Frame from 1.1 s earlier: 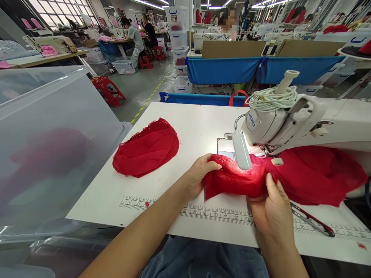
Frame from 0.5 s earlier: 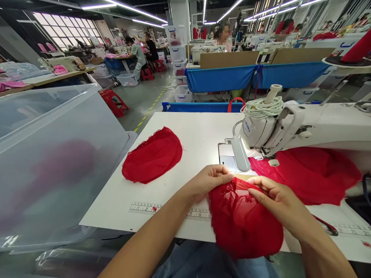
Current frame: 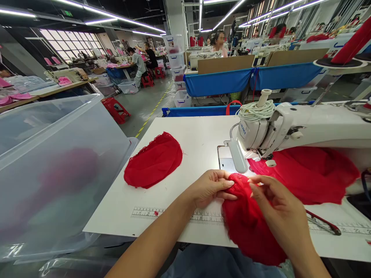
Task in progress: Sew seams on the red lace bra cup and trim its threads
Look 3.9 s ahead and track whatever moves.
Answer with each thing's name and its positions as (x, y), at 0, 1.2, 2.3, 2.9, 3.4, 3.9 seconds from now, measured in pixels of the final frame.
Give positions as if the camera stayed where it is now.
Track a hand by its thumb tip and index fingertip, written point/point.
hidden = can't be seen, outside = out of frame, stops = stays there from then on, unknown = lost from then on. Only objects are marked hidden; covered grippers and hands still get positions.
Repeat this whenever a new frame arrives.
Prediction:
dark thread snips: (323, 222) (323, 222) (323, 222) (323, 222) (271, 202) (248, 187)
right hand: (250, 182)/(248, 180) (242, 178)/(240, 183) (244, 184)/(242, 178) unknown

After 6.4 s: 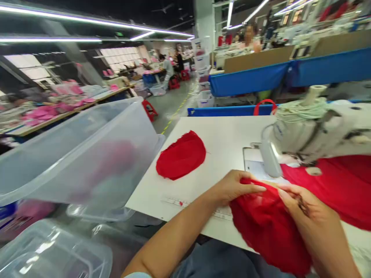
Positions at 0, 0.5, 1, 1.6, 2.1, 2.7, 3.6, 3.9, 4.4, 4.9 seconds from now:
red lace bra cup: (270, 228) (269, 223) (270, 222) (265, 221) (261, 220) (261, 219) (260, 223) (261, 230) (265, 223) (263, 223)
dark thread snips: (300, 203) (313, 211) (309, 210) (297, 202) (275, 197) (275, 195) (277, 195) (286, 192) (297, 198) (293, 197)
left hand: (274, 191)/(264, 192) (279, 191)/(262, 188) (272, 186)/(267, 186) (272, 187)/(268, 186) (273, 186)/(271, 188) (273, 186)/(270, 188) (276, 189)/(272, 196) (269, 197)/(272, 204) (275, 189)/(267, 191) (269, 194)/(267, 195)
right hand: (285, 195)/(282, 190) (285, 195)/(275, 187) (285, 196)/(289, 194) (281, 202)/(272, 204) (269, 200)/(265, 184) (269, 200)/(262, 187) (270, 200)/(262, 187) (279, 198)/(270, 189) (278, 193)/(273, 191) (275, 189)/(271, 189)

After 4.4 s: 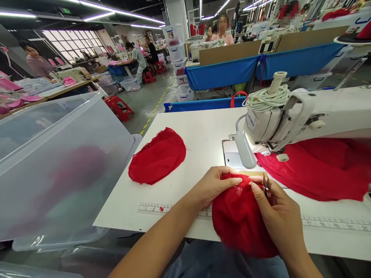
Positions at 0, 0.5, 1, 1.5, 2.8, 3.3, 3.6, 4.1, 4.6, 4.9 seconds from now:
dark thread snips: (267, 188) (264, 189) (269, 186) (263, 183) hidden hidden (270, 184) (268, 180) (270, 187) (266, 186)
left hand: (248, 181)/(242, 183) (244, 186)/(242, 188) (242, 183)/(241, 187) (246, 184)/(242, 187) (247, 189)/(238, 191) (248, 184)/(243, 185) (247, 182)/(246, 185) (248, 182)/(247, 188) (245, 182)/(246, 187) (243, 183)/(245, 189)
right hand: (251, 183)/(248, 182) (248, 181)/(246, 181) (251, 180)/(251, 186) (246, 178)/(248, 186) unknown

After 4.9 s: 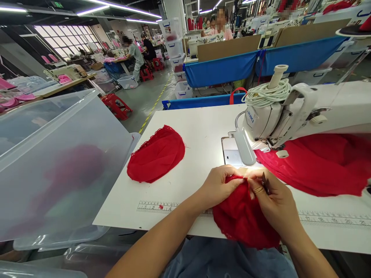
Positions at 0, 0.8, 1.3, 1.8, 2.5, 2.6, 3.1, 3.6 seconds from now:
dark thread snips: (265, 183) (269, 182) (301, 179) (266, 188) (256, 182) (256, 181) (259, 180) (259, 189)
left hand: (243, 180)/(245, 187) (249, 180)/(247, 187) (248, 178)/(245, 184) (248, 178)/(250, 185) (247, 177)/(251, 180) (247, 177)/(251, 180) (246, 180)/(247, 185) (246, 183)/(245, 190)
right hand: (250, 178)/(249, 186) (250, 176)/(251, 181) (276, 173)/(274, 179) (253, 179)/(246, 176) (255, 184)/(250, 174) (255, 183)/(249, 173) (253, 181)/(248, 174) (252, 184)/(250, 184)

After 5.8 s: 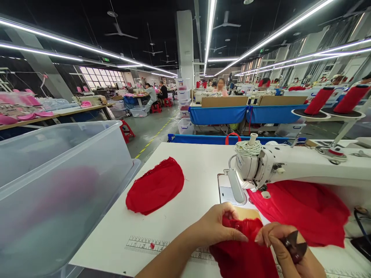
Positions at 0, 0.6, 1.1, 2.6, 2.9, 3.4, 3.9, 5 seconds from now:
red lace bra cup: (243, 251) (245, 249) (245, 249) (243, 249) (243, 249) (244, 242) (241, 245) (234, 241)
dark thread snips: (293, 247) (286, 232) (265, 218) (257, 221) (252, 222) (269, 218) (262, 219) (249, 223)
left hand: (250, 242)/(236, 221) (245, 225)/(234, 213) (237, 209)/(233, 214) (237, 209)/(230, 213) (241, 211)/(232, 215) (231, 198)/(221, 203) (239, 209)/(229, 210) (239, 207)/(238, 213)
right hand: (271, 232)/(269, 241) (267, 220)/(267, 226) (253, 213)/(247, 208) (243, 216)/(241, 222) (238, 215)/(239, 224) (255, 212)/(261, 226) (247, 214)/(250, 225) (245, 224)/(245, 214)

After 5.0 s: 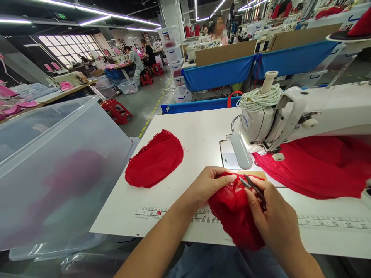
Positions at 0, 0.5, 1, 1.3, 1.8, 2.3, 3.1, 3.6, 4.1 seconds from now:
dark thread snips: (254, 189) (253, 189) (254, 189) (254, 189) (253, 190) (244, 186) (261, 183) (276, 183) (271, 181)
left hand: (243, 177)/(241, 182) (243, 177)/(240, 182) (242, 177)/(240, 182) (242, 177)/(240, 182) (242, 177)/(240, 181) (244, 179)/(238, 184) (249, 188)/(247, 183) (241, 177)/(237, 177) (241, 175)/(231, 179)
right hand: (249, 191)/(249, 180) (247, 192)/(248, 181) (248, 190)/(248, 180) (247, 190)/(247, 182) (246, 190)/(247, 181) (244, 186)/(239, 178) (249, 180)/(244, 182) (263, 179)/(259, 177) (258, 175)/(258, 182)

